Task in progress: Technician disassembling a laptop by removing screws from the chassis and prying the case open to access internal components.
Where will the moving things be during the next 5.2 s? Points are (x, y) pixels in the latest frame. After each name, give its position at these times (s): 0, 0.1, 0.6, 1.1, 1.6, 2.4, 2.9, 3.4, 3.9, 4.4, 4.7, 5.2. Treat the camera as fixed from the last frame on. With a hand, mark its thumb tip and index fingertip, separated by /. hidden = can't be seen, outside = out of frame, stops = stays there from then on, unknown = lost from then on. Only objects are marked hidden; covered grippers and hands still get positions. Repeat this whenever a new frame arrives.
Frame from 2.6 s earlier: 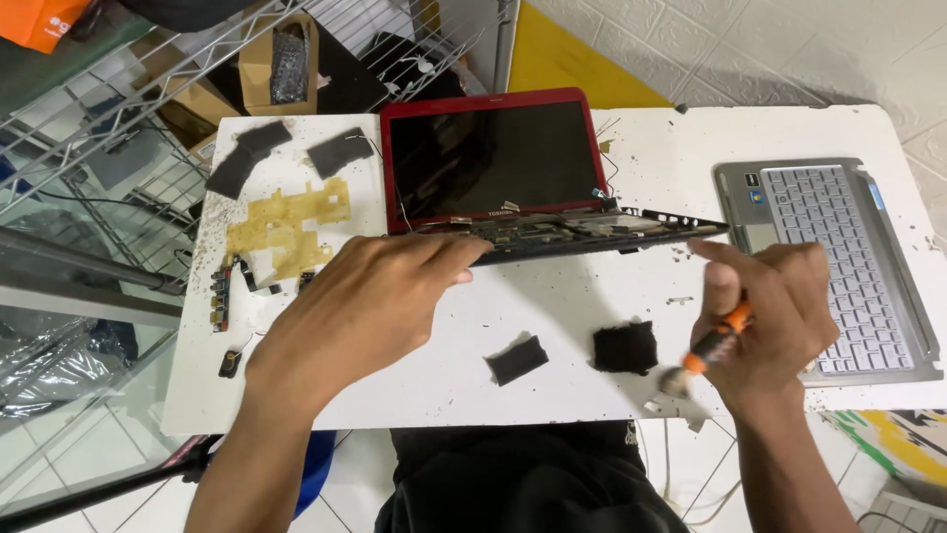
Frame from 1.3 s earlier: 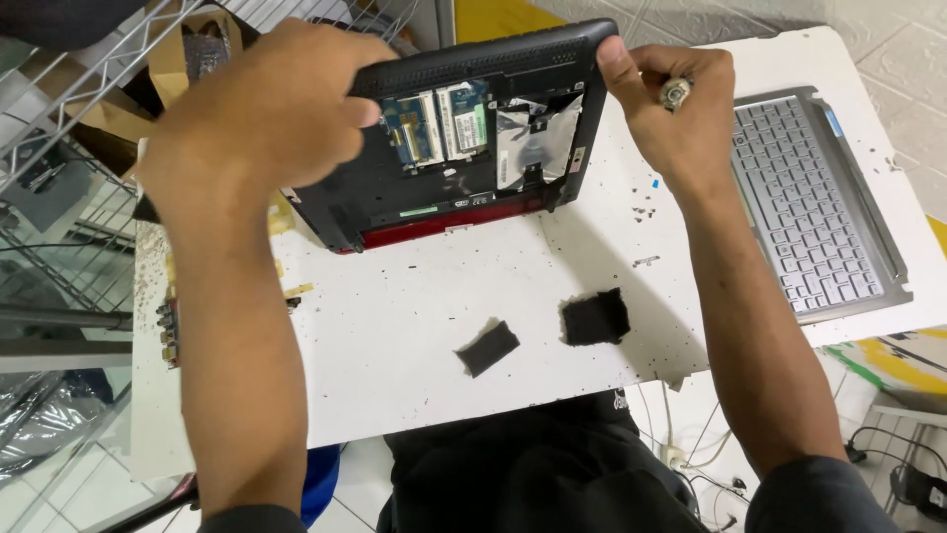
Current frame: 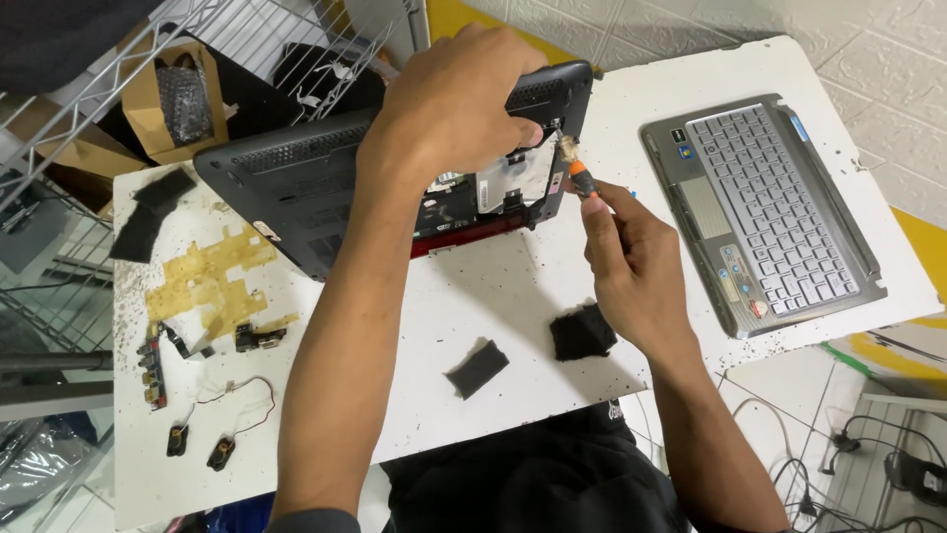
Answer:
left hand: (529, 133)/(500, 121) (534, 134)/(493, 119) (533, 133)/(497, 122) (529, 132)/(496, 122) (525, 130)/(495, 124) (532, 136)/(487, 117) (535, 134)/(484, 109) (536, 136)/(487, 115) (532, 134)/(495, 123) (532, 134)/(506, 127) (533, 133)/(501, 125) (536, 133)/(492, 123)
right hand: (592, 198)/(562, 196) (591, 197)/(560, 189) (591, 192)/(555, 193) (588, 195)/(553, 193) (591, 193)/(549, 195) (600, 197)/(556, 192) (590, 194)/(550, 186) (589, 190)/(579, 223) (575, 187)/(584, 195) (580, 191)/(594, 198) (577, 205)/(590, 212) (616, 202)/(600, 219)

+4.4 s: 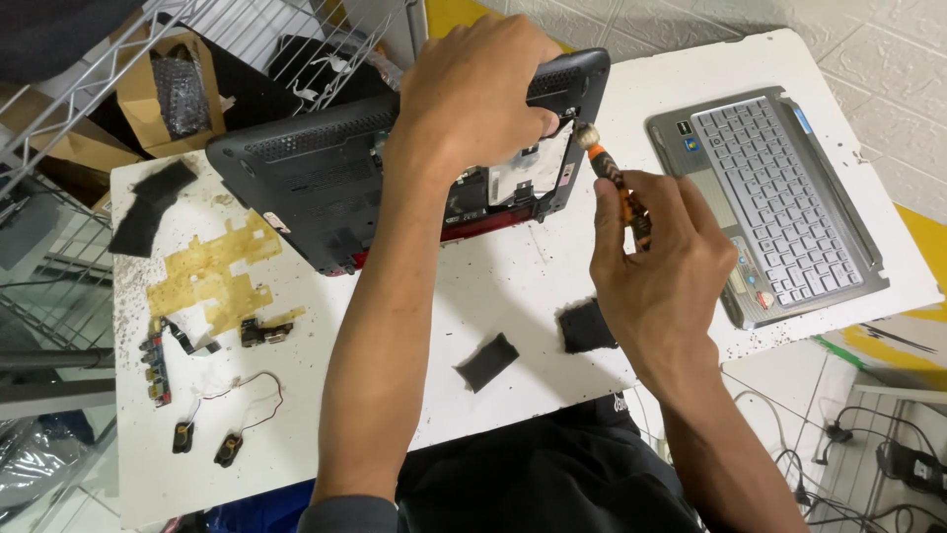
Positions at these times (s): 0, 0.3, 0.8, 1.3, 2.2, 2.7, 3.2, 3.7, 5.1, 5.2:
orange and black screwdriver: (613, 181) (603, 178) (617, 176) (628, 174) (622, 175) (617, 175) (621, 175) (624, 174) (637, 178) (651, 201)
left hand: (550, 123)/(525, 116) (550, 122)/(520, 113) (554, 122)/(512, 111) (557, 122)/(507, 87) (557, 118)/(507, 84) (558, 120)/(509, 87) (558, 121)/(508, 85) (557, 121)/(509, 99) (557, 123)/(515, 81) (555, 122)/(516, 86)
right hand: (603, 179)/(615, 187) (601, 194)/(610, 201) (641, 191)/(620, 209) (638, 192)/(654, 159) (611, 178)/(630, 168) (626, 179)/(627, 243) (630, 178)/(628, 174) (640, 176)/(679, 132) (640, 180)/(633, 188) (650, 201)/(645, 209)

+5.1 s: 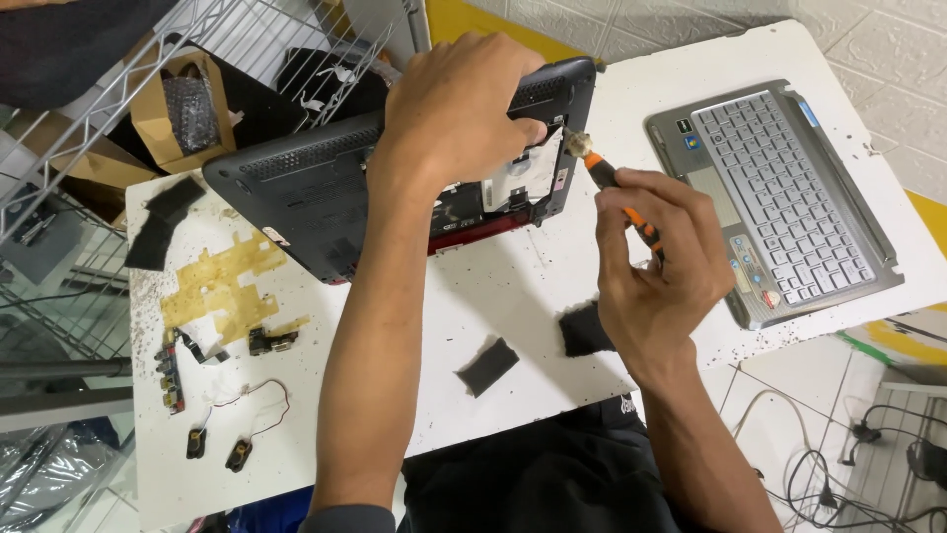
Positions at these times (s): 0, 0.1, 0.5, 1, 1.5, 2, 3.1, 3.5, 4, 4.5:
orange and black screwdriver: (614, 188) (629, 209) (687, 285) (714, 331) (754, 328) (700, 317) (520, 293) (519, 293) (517, 271) (524, 242)
tiny screw: hidden hidden (620, 223) (685, 277) hidden hidden hidden hidden hidden hidden
left hand: (540, 133)/(491, 96) (538, 131)/(493, 101) (650, 192)/(641, 156) (679, 275)/(689, 265) (631, 230)/(659, 218) (546, 176)/(548, 174) (514, 161)/(470, 82) (512, 161)/(468, 81) (512, 161)/(468, 81) (521, 159)/(463, 76)
right hand: (617, 189)/(609, 198) (629, 209)/(623, 218) (685, 289)/(695, 289) (714, 340)/(716, 339) (762, 336)/(768, 339) (739, 280)/(726, 294) (508, 215)/(531, 236) (512, 228)/(502, 211) (514, 193)/(526, 220) (511, 194)/(515, 226)

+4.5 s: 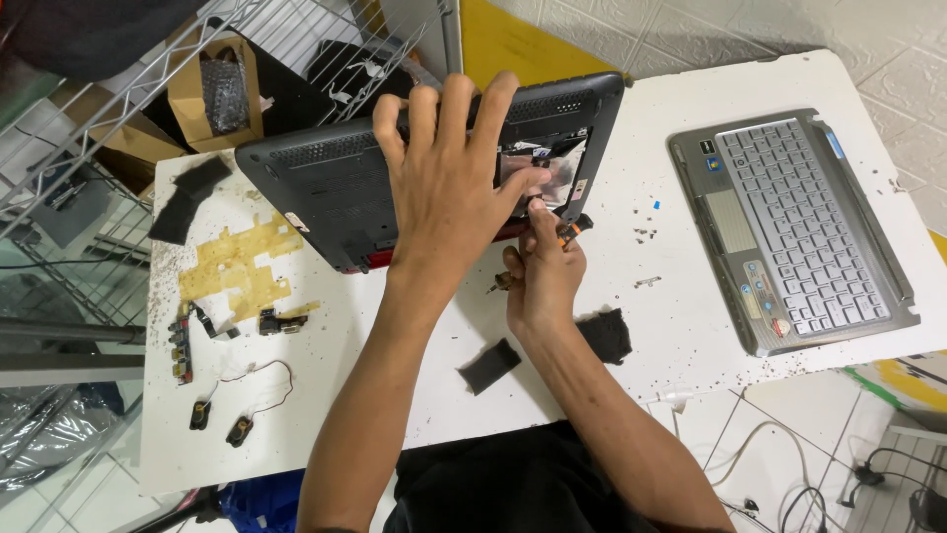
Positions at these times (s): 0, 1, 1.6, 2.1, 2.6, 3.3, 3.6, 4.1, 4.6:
red and black laptop: (428, 176) (429, 178) (429, 178) (426, 183) (430, 183) (452, 237) (455, 255) (455, 260) (453, 244)
orange and black screwdriver: (545, 250) (545, 254) (541, 261) (556, 280) (618, 313) (739, 340) (731, 345) (679, 353) (657, 376)
silver hard drive in caddy: (540, 176) (543, 179) (543, 179) (545, 210) (635, 232) (796, 267) (783, 274) (711, 285) (683, 300)
left hand: (549, 168)/(502, 82) (550, 179)/(504, 88) (552, 178)/(506, 86) (551, 152)/(508, 91) (521, 132)/(515, 104) (516, 271)/(556, 266) (531, 332)/(565, 330) (525, 357)/(566, 362) (549, 365)/(554, 357)
right hand: (535, 202)/(537, 234) (536, 208)/(544, 237) (538, 214)/(546, 242) (554, 242)/(561, 260) (627, 269)/(625, 298) (753, 304)/(759, 308) (740, 309)/(747, 308) (679, 311)/(674, 298) (665, 343)/(655, 334)

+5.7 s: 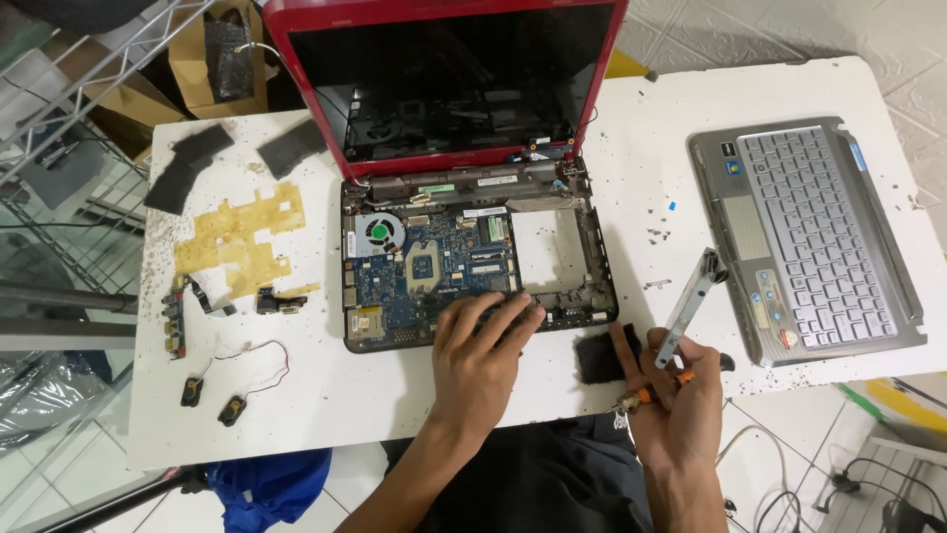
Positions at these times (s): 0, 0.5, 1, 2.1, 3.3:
orange and black screwdriver: (666, 385) (665, 386) (671, 382) (761, 402) (788, 399)
silver hard drive in caddy: (690, 308) (680, 305) (681, 298) (789, 322) (753, 316)
small circuit board with ribbon cable: (546, 151) (546, 151) (546, 151) (565, 177) (606, 256)
left hand: (515, 318)/(537, 308) (523, 332)/(534, 315) (547, 365)/(543, 325) (561, 171)/(547, 170) (588, 270)/(597, 257)
right hand: (679, 337)/(677, 365) (677, 336)/(669, 352) (683, 332)/(672, 338) (784, 360)/(772, 355) (777, 359)/(777, 371)

